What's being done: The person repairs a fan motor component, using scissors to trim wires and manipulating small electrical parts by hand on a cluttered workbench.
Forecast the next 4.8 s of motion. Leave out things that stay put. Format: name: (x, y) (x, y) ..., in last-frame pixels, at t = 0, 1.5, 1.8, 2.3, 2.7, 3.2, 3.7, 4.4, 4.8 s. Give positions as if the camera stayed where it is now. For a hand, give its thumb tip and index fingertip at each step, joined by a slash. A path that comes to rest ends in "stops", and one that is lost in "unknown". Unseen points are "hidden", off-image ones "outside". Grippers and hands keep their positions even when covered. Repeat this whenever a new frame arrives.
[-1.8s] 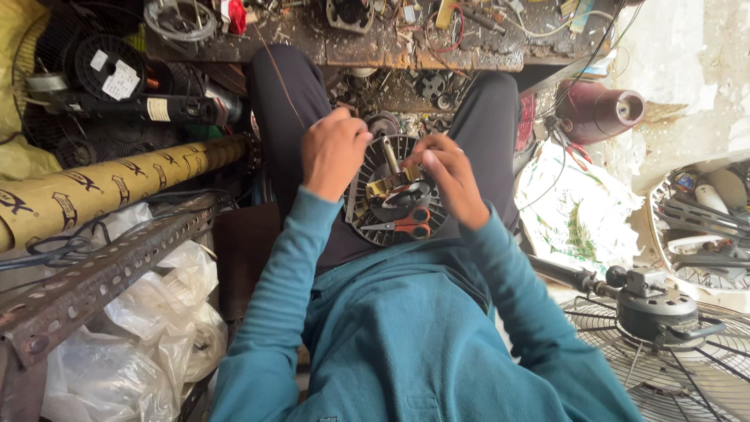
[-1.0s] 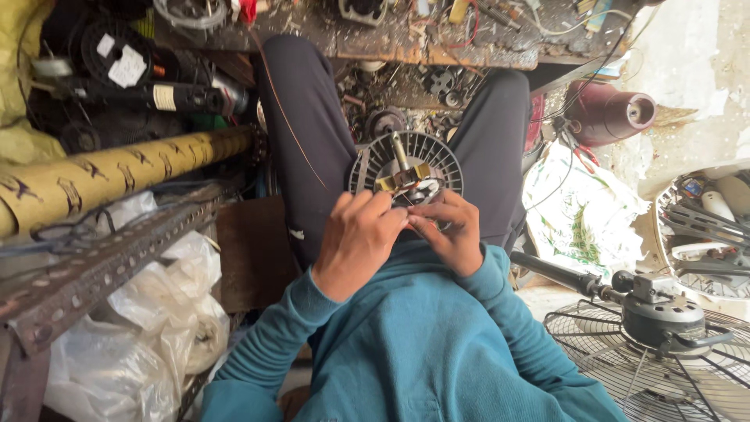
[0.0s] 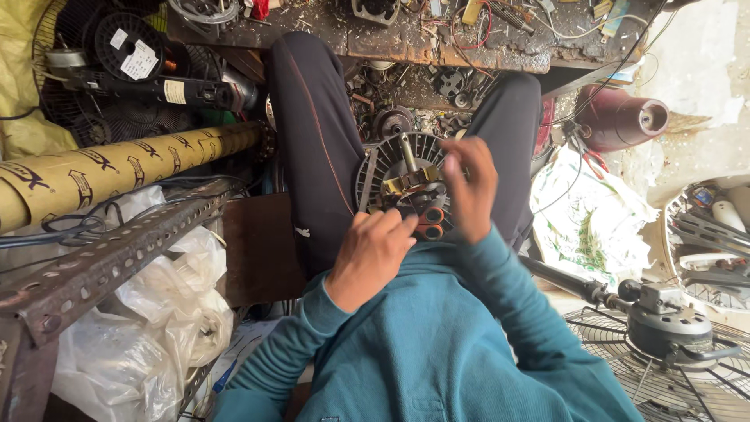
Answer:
thin copper wire: (328, 152) (305, 98) (319, 150) (340, 103) (312, 104) (300, 136) (283, 67) (287, 102) (314, 136)
left hand: (416, 244)/(414, 221) (388, 146)/(376, 145) (413, 229)/(408, 216) (426, 167)/(421, 172) (398, 158)/(386, 156) (408, 225)/(402, 224) (401, 149)/(390, 143) (375, 142)/(367, 142) (411, 233)/(406, 220)
right hand: (448, 160)/(444, 152) (448, 141)/(416, 168) (433, 136)/(411, 164) (427, 202)/(431, 205) (445, 140)/(420, 166) (416, 217)/(413, 206) (445, 176)/(438, 168) (438, 149)/(404, 167) (437, 150)/(421, 153)

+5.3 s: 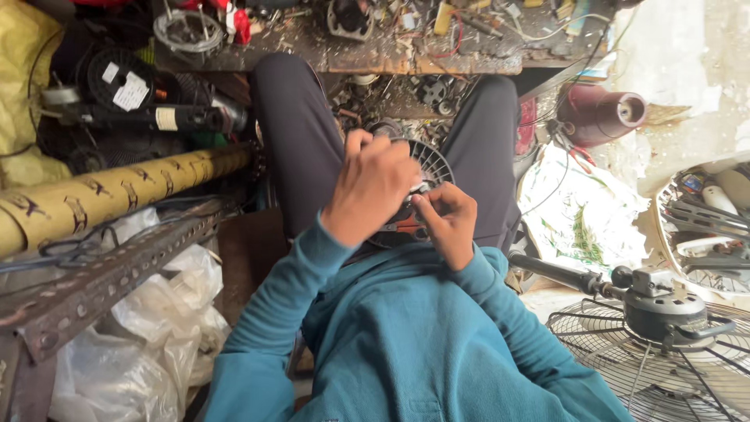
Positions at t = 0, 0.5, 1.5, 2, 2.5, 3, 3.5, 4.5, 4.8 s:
thin copper wire: (319, 103) (303, 97) (316, 101) (289, 132) (339, 126) (285, 98) (295, 152) (291, 88) (263, 107)
left hand: (415, 180)/(410, 180) (387, 158)/(378, 156) (404, 144)/(398, 147) (380, 192)/(375, 197) (410, 208)/(405, 209) (379, 155)/(369, 154) (404, 234)/(398, 213) (385, 140)/(375, 139) (363, 156)/(351, 161)
right hand: (415, 198)/(422, 205) (428, 163)/(410, 169) (413, 200)/(420, 205) (429, 141)/(404, 168) (414, 215)/(416, 207) (431, 166)/(413, 172) (417, 184)/(422, 182) (419, 179)/(422, 181) (415, 140)/(394, 164)

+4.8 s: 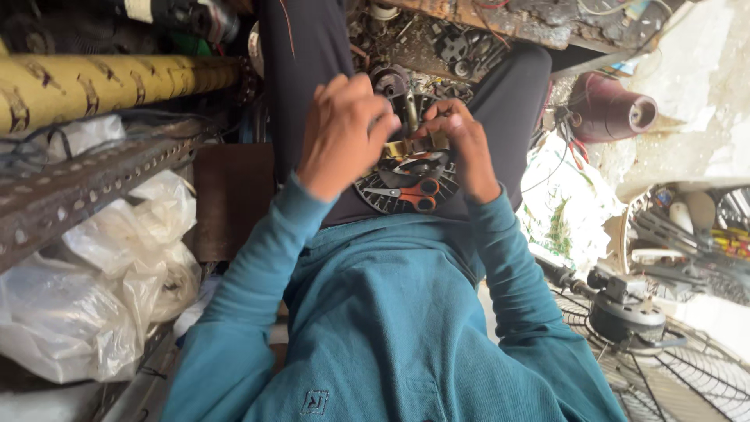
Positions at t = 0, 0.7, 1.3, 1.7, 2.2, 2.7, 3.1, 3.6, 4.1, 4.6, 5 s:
thin copper wire: (289, 33) (360, 34) (324, 80) (362, 72) (318, 33) (283, 50) (278, 50) (286, 76) (315, 95) (330, 21) (291, 77)
left hand: (394, 121)/(378, 124) (425, 131)/(412, 139) (402, 167)/(393, 173) (415, 181)/(404, 183) (406, 104)/(393, 99) (377, 100)/(367, 104) (366, 97)/(354, 98) (379, 146)/(368, 151) (407, 196)/(402, 198) (414, 77)/(398, 77) (380, 141)/(383, 145)
right hand: (458, 117)/(422, 137) (425, 171)/(429, 176) (458, 113)/(419, 135) (427, 184)/(436, 175) (469, 115)/(428, 128) (465, 123)/(419, 138) (466, 122)/(425, 134) (463, 105)/(413, 136) (413, 191)/(414, 176) (442, 148)/(442, 153) (454, 97)/(414, 126)

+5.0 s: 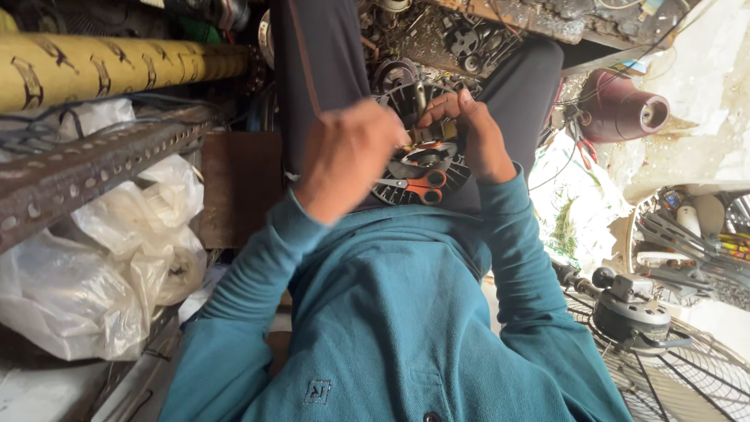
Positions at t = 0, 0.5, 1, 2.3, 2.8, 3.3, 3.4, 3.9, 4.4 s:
thin copper wire: (306, 64) (339, 68) (333, 33) (344, 84) outside (319, 64) (316, 73) (337, 52) (318, 0)
left hand: (393, 131)/(396, 136) (423, 185)/(412, 189) (427, 98)/(418, 96) (420, 213)/(407, 212) (435, 103)/(426, 100) (407, 143)/(397, 147) (411, 166)/(407, 164) (432, 168)/(425, 169) (410, 102)/(397, 101)
right hand: (469, 89)/(426, 119) (427, 183)/(431, 169) (470, 145)/(466, 129) (419, 201)/(419, 188) (438, 156)/(437, 161) (461, 104)/(425, 124) (454, 107)/(425, 127) (427, 172)/(433, 164) (453, 118)/(425, 129)

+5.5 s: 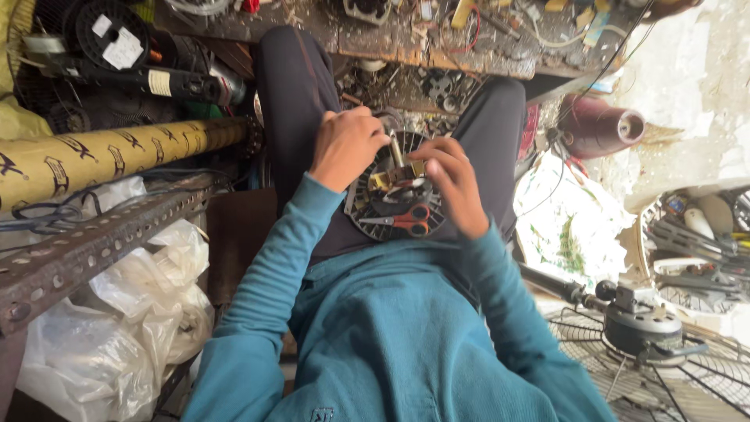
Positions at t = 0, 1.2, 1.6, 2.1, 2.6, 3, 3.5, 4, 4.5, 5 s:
thin copper wire: (309, 73) (314, 73) (291, 89) (307, 124) (291, 63) (274, 120) (312, 131) (301, 68) (267, 78) (305, 129)
left hand: (390, 136)/(376, 139) (396, 145)/(386, 140) (377, 147)/(366, 148) (396, 228)/(391, 228) (386, 121)/(380, 122) (361, 159)/(357, 163) (401, 213)/(396, 215) (386, 126)/(374, 122) (354, 129)/(346, 132) (401, 237)/(398, 223)
right hand: (432, 167)/(417, 162) (439, 166)/(440, 171) (427, 148)/(402, 164) (407, 220)/(402, 204) (415, 186)/(419, 191) (433, 138)/(406, 164) (408, 212)/(413, 200) (434, 164)/(431, 157) (428, 139)/(399, 159) (420, 189)/(425, 163)

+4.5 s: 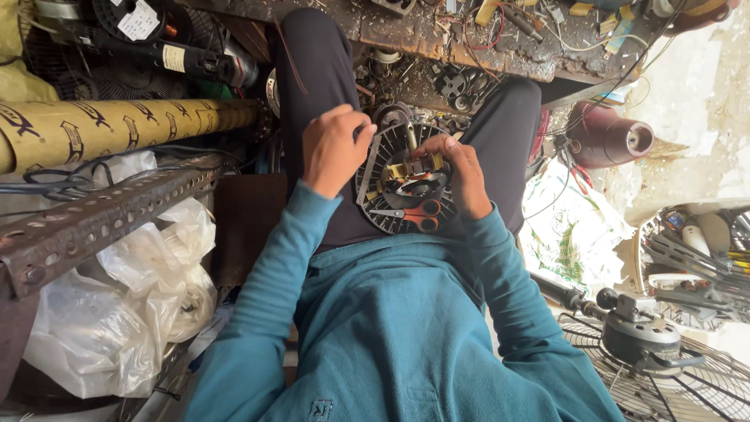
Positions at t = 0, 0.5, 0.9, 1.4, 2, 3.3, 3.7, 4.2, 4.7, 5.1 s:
thin copper wire: (293, 66) (327, 120) (327, 113) (324, 104) (324, 108) (360, 114) (343, 76) (309, 108) (329, 93) (354, 67)
left hand: (376, 123)/(367, 126) (416, 236)/(414, 221) (416, 225)/(410, 221) (415, 224)/(411, 221) (415, 227)/(417, 221) (427, 230)/(414, 227) (432, 143)/(424, 138) (397, 175)/(387, 182) (402, 217)/(402, 216) (434, 149)/(426, 152)
right hand: (451, 139)/(419, 156) (440, 188)/(447, 163) (443, 180)/(444, 166) (428, 172)/(430, 158) (437, 179)/(442, 177) (430, 215)/(429, 203) (431, 186)/(433, 192) (454, 132)/(422, 154) (411, 208)/(412, 201) (432, 187)/(438, 194)

